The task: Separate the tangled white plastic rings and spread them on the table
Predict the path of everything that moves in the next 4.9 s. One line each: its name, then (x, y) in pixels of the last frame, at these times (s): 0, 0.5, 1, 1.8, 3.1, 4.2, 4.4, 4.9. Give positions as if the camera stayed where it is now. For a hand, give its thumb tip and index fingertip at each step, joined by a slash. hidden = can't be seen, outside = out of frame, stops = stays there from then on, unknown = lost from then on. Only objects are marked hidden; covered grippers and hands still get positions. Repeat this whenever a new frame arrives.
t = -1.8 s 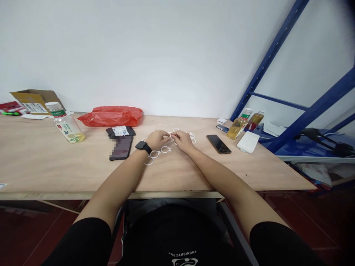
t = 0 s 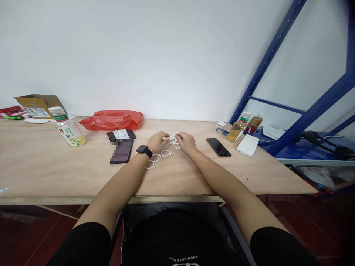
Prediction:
white plastic ring: (165, 153) (168, 151) (171, 140) (172, 139) hidden hidden hidden hidden
white plastic ring: (155, 158) (155, 158) (155, 158) (155, 158) (169, 143) (172, 142) (171, 142) hidden
left hand: (168, 139)/(170, 138) (167, 151)/(169, 151) (170, 140)/(172, 140) (172, 139)/(174, 139) (167, 134)/(167, 129) (172, 139)/(174, 138) (172, 138)/(172, 140) (162, 131)/(163, 131)
right hand: (177, 136)/(174, 135) (176, 139)/(173, 138) (173, 141)/(170, 139) (173, 140)/(169, 132) (169, 142)/(169, 142) (174, 138)/(171, 135) (173, 139)/(171, 133) (154, 169)/(147, 162)

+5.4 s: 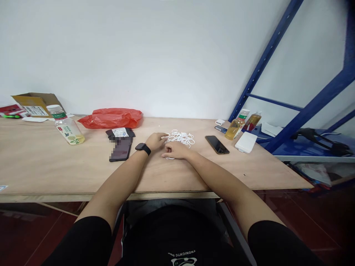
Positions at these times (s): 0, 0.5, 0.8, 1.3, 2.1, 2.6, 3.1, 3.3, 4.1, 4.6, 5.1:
white plastic ring: (169, 157) (169, 159) (169, 145) (172, 140) (171, 139) hidden hidden hidden hidden hidden hidden
white plastic ring: hidden hidden hidden hidden hidden hidden hidden (162, 145) (170, 138) (169, 138) hidden
left hand: (167, 138)/(169, 136) (166, 137)/(168, 136) (167, 134)/(168, 135) (172, 137)/(173, 136) (170, 136)/(171, 137) (163, 132)/(165, 131) (166, 129)/(167, 129) (165, 129)/(165, 130) (170, 136)/(171, 135) (169, 136)/(170, 136) (161, 136)/(155, 141)
right hand: (162, 156)/(167, 153) (168, 159)/(167, 157) (171, 142)/(169, 143) (175, 137)/(171, 136) (173, 135)/(171, 136) (156, 156)/(153, 157) (152, 154)/(151, 155) (163, 147)/(161, 147) (171, 137)/(169, 139) (169, 139)/(168, 141) (179, 135)/(178, 135)

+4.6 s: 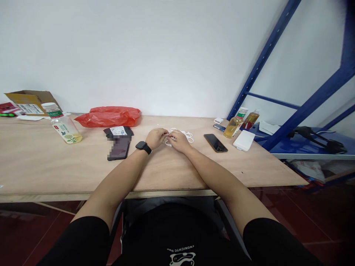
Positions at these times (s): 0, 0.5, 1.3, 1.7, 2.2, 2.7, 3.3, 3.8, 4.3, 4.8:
pile of white plastic rings: (180, 135) (172, 137) (171, 138) (169, 137) (169, 133) stops
left hand: (168, 134)/(168, 135) (160, 134)/(154, 140) (165, 137)/(164, 136) (167, 145)/(163, 133) (168, 141)/(164, 133) (169, 139)/(162, 136) (169, 137)/(164, 136) (166, 137)/(166, 136) (165, 137)/(168, 139) (169, 139)/(171, 139)
right hand: (168, 137)/(167, 139) (177, 134)/(176, 133) (172, 138)/(175, 128) (170, 142)/(173, 132) (169, 138)/(172, 129) (170, 135)/(171, 127) (171, 137)/(169, 136) (169, 138)/(171, 137) (171, 138)/(169, 137) (169, 138)/(166, 138)

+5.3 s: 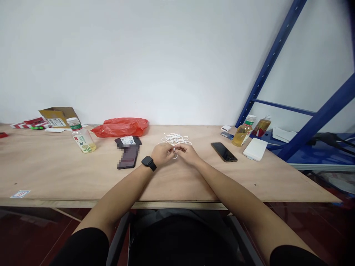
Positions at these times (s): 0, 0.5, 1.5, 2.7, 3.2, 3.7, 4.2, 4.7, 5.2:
white plastic ring: (175, 154) (176, 157) (174, 163) stops
white plastic ring: hidden hidden (177, 150) (173, 148) (174, 150) (175, 151) (174, 151) (171, 159) (169, 162)
left hand: (173, 151)/(172, 153) (175, 153)/(173, 154) (177, 159)/(175, 158) (172, 146)/(174, 145) (175, 149)/(176, 151) (176, 149)/(175, 151) (174, 148)/(173, 150) (174, 157)/(175, 157) (173, 154)/(173, 157)
right hand: (175, 151)/(172, 148) (177, 152)/(172, 151) (180, 152)/(176, 148) (174, 151)/(170, 149) (176, 148)/(172, 146) (177, 149)/(175, 147) (179, 146)/(176, 143) (183, 148)/(179, 146) (181, 147)/(182, 144)

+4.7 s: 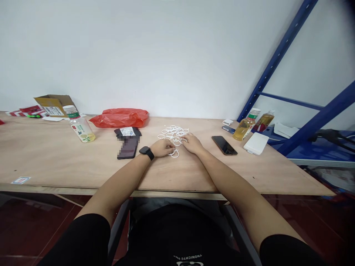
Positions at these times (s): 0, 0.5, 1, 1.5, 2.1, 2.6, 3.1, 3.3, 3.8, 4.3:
white plastic ring: hidden (178, 143) (177, 142) (174, 143) (172, 144) (173, 149) hidden hidden hidden hidden
left hand: (174, 149)/(175, 150) (174, 146)/(173, 150) (173, 141)/(175, 140) (172, 143)/(174, 144) (169, 142)/(170, 143) (171, 148)/(174, 148) (171, 143)/(171, 144) (171, 142)/(171, 141) (172, 145)/(174, 146) (172, 142)/(174, 143)
right hand: (183, 141)/(180, 138) (182, 140)/(183, 137) (182, 139)/(180, 139) (175, 143)/(173, 144) (173, 144)/(171, 142) (181, 143)/(179, 143) (179, 145)/(175, 144) (178, 144)/(175, 144) (176, 144)/(177, 144) (180, 143)/(179, 144)

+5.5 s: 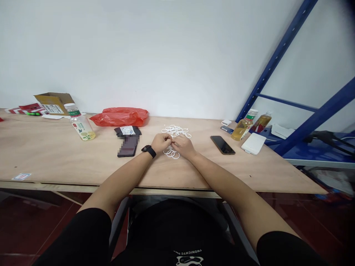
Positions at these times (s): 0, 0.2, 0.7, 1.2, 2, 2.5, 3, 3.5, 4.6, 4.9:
white plastic ring: (172, 142) (172, 141) (175, 147) (177, 148) (177, 148) (177, 148) (177, 148) (177, 148) hidden hidden
white plastic ring: hidden hidden hidden (184, 134) (172, 140) (167, 150) hidden hidden hidden hidden
white plastic ring: hidden hidden hidden hidden hidden hidden (180, 138) (175, 139) stops
left hand: (169, 140)/(171, 142) (168, 139)/(171, 140) (171, 143)/(172, 145) (172, 141)/(173, 141) (170, 138)/(173, 136) (167, 138)/(172, 139) (172, 143)/(174, 144) (172, 139)/(175, 135) (172, 140)/(175, 140) (171, 140)/(174, 139)
right hand: (172, 142)/(170, 144) (171, 142)/(170, 142) (186, 138)/(185, 134) (187, 136)/(185, 134) (174, 138)/(170, 137) (184, 134)/(181, 134) (184, 141)/(185, 141) (179, 137)/(177, 139) (174, 140)/(172, 139) (174, 140)/(172, 140)

